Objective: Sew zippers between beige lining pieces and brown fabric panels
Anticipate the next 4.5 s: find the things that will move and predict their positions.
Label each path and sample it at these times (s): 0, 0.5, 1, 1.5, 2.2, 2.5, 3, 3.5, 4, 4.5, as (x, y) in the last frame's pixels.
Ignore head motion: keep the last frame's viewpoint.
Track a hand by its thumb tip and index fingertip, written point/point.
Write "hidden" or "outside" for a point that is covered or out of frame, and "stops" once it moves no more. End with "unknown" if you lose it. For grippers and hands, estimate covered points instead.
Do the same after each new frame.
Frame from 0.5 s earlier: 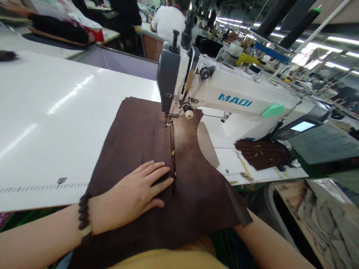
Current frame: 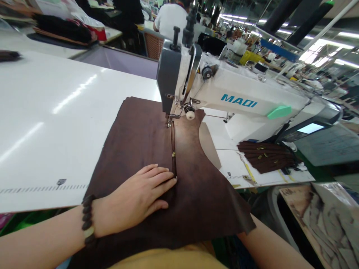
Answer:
brown fabric panel: (160, 172) (161, 172) (154, 168) (152, 165) (154, 162) (153, 157) (152, 158) (153, 154) (151, 143) (149, 132)
brown zipper with brass slider: (174, 153) (173, 153) (173, 153) (173, 153) (172, 149) (172, 143) (172, 142) (172, 140) (172, 132) (172, 126)
beige lining piece: (209, 147) (207, 144) (206, 138) (207, 138) (204, 136) (203, 131) (204, 137) (204, 136) (202, 129) (202, 125)
left hand: (171, 201)/(178, 183) (171, 202)/(178, 185) (171, 203)/(177, 185) (171, 201)/(174, 183) (168, 192)/(172, 177) (167, 184)/(172, 170) (167, 184)/(171, 169) (166, 179)/(172, 170) (165, 161)/(171, 156) (165, 144)/(171, 143)

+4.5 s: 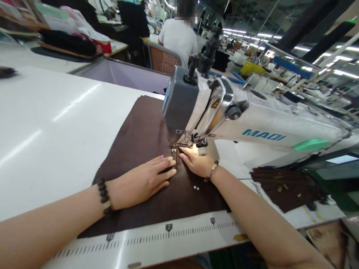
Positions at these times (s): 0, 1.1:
left hand: (170, 180)/(177, 175) (175, 191)/(178, 171)

